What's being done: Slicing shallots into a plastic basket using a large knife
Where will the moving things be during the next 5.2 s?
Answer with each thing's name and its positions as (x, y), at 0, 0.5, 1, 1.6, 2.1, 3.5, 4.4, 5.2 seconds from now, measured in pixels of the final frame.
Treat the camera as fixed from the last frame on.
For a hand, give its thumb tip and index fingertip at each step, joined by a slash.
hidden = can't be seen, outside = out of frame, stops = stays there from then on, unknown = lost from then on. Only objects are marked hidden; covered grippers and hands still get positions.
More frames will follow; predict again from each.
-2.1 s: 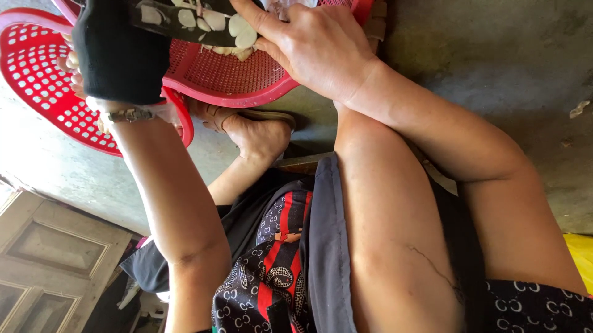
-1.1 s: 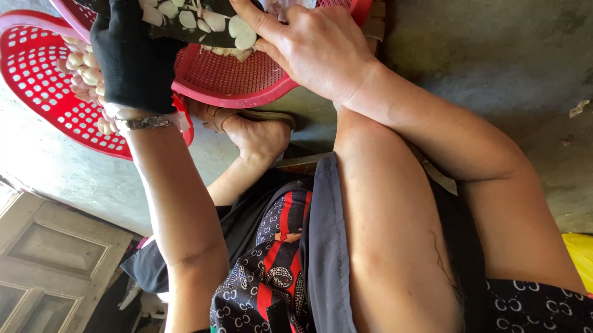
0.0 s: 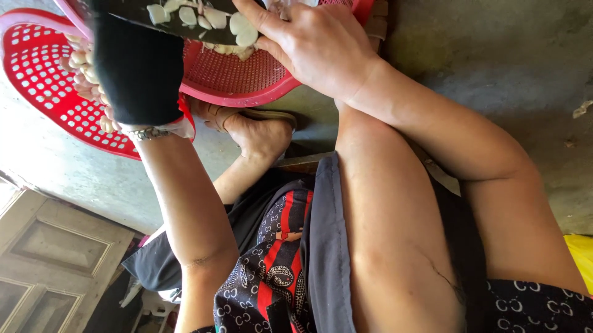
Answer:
large black slicing knife: (209, 19) (217, 17) outside (205, 10) (207, 7) (216, 7) outside outside
left hand: (145, 5)/(142, 10) (170, 33)/(151, 4) (251, 27)/(246, 28) (169, 1)/outside (208, 12)/outside outside (155, 71)/(152, 68) (149, 81)/(140, 68)
right hand: (264, 38)/outside (269, 35)/outside (271, 16)/outside (293, 48)/(256, 8) (294, 45)/(258, 3) (300, 39)/(265, 2) (308, 16)/outside (309, 34)/outside

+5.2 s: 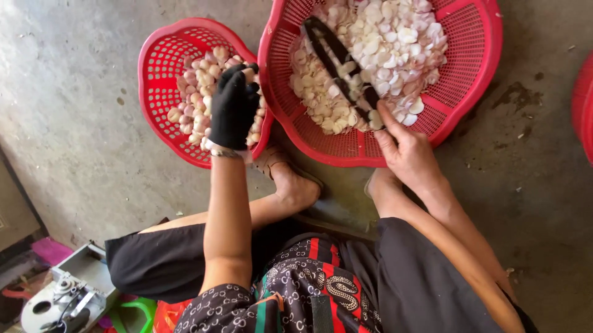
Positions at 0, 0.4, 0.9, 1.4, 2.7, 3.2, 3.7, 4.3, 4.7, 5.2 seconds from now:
large black slicing knife: (349, 79) (326, 84) (331, 81) (347, 71) (340, 82) (346, 79) (353, 76) (355, 79) (321, 96) (336, 79)
peeled shallot: (248, 74) (273, 77) (301, 80) (327, 82) hidden hidden hidden hidden hidden hidden
peeled shallot: hidden hidden hidden hidden hidden hidden hidden (245, 76) (281, 84) (321, 92)
left hand: (249, 81)/(250, 70) (310, 87)/(308, 77) (315, 92)/(317, 78) (313, 80)/(317, 70) (315, 61)/(313, 58) (316, 59)/(316, 55) (234, 71)/(234, 64) (246, 78)/(243, 70) (298, 89)/(299, 76) (312, 93)/(312, 86)
right hand: (377, 133)/(379, 104) (361, 133)/(359, 105) (365, 130)/(363, 101) (372, 131)/(369, 102) (369, 130)/(368, 101) (375, 130)/(377, 98) (378, 123)/(383, 95) (379, 134)/(381, 106) (362, 143)/(356, 116) (364, 132)/(360, 103)

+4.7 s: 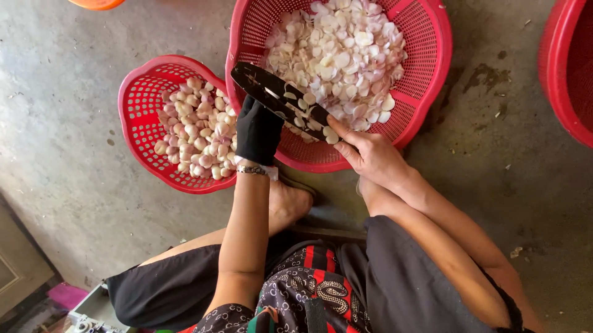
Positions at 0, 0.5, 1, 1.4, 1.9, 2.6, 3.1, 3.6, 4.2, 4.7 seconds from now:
large black slicing knife: (293, 105) (304, 87) (307, 85) (304, 96) (311, 79) (306, 80) (310, 84) (309, 79) (311, 86) (309, 68)
peeled shallot: (256, 99) (297, 100) (304, 107) (304, 101) (304, 93) (301, 94) hidden hidden hidden hidden
left hand: (272, 102)/(271, 89) (287, 102)/(288, 96) (292, 104)/(291, 97) (282, 91)/(284, 84) (284, 90)/(286, 85) (298, 97)/(298, 94) (280, 88)/(283, 79) (283, 74)/(280, 69) (288, 70)/(283, 63) (282, 57)/(280, 42)
right hand: (341, 144)/(330, 119) (341, 133)/(332, 106) (343, 132)/(334, 106) (343, 134)/(335, 108) (345, 132)/(337, 105) (343, 125)/(335, 96) (343, 129)/(337, 100) (342, 126)/(338, 96) (345, 129)/(339, 100) (349, 115)/(350, 83)

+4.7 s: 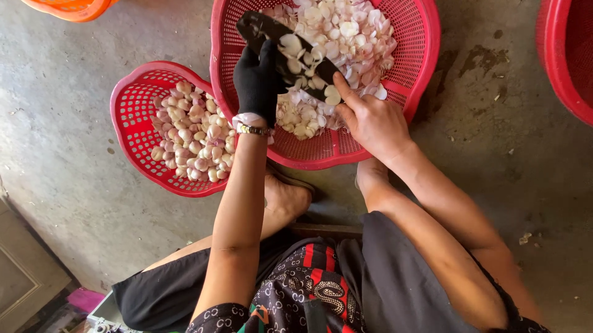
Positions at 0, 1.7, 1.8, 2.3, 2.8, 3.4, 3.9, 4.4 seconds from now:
large black slicing knife: (298, 61) (301, 84) (303, 85) (302, 87) (309, 80) (328, 67) (335, 51) (354, 53)
pile of shallot slices: (335, 50) (335, 50) (335, 50) (335, 50) (335, 50) (335, 50) (305, 69) (314, 64)
left hand: (271, 53)/(268, 38) (291, 89)/(292, 79) (281, 78)/(277, 66) (275, 67)/(273, 66) (278, 60)/(283, 56) (273, 78)/(276, 77) (302, 66)/(301, 58) (306, 56)/(299, 51)
right hand: (342, 106)/(340, 73) (340, 127)/(332, 98) (341, 127)/(333, 97) (341, 127)/(333, 97) (349, 121)/(345, 92) (370, 109)/(357, 109) (369, 105)/(356, 87) (381, 120)/(374, 96)

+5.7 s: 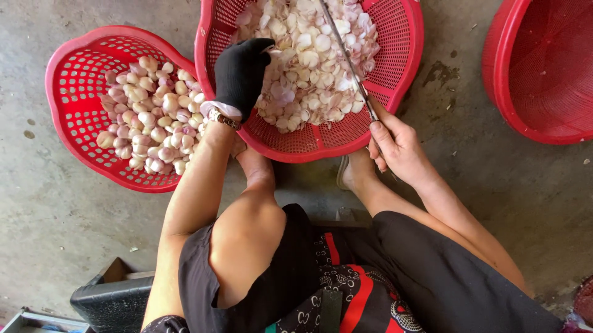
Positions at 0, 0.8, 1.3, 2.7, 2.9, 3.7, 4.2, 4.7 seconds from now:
large black slicing knife: (349, 63) (341, 67) (344, 67) (348, 60) (350, 57) (357, 54) (361, 53) (365, 53)
left hand: (268, 59)/(271, 46) (316, 45)/(309, 43) (314, 85)/(312, 83) (295, 55)/(294, 36) (294, 42)/(292, 29) (299, 53)/(291, 10) (252, 79)/(254, 73) (162, 80)/(153, 78)
right hand: (373, 126)/(367, 98) (366, 124)/(363, 95) (367, 122)/(363, 94) (373, 116)/(368, 92) (375, 113)/(361, 102) (375, 109)/(368, 117) (377, 108)/(363, 98) (375, 103)/(363, 83)

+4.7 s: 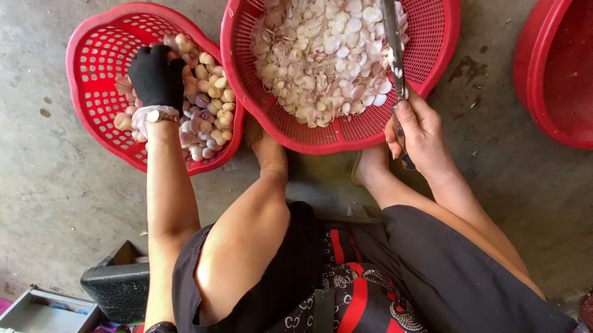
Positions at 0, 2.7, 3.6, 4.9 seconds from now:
large black slicing knife: (395, 48) (327, 74) (326, 80) (306, 75)
left hand: (177, 60)/(169, 57) (291, 58)/(311, 54) (292, 59)/(294, 60) (282, 73)/(286, 60)
right hand: (400, 103)/(389, 80) (364, 124)/(363, 93) (366, 127)/(364, 96) (354, 128)/(346, 98)

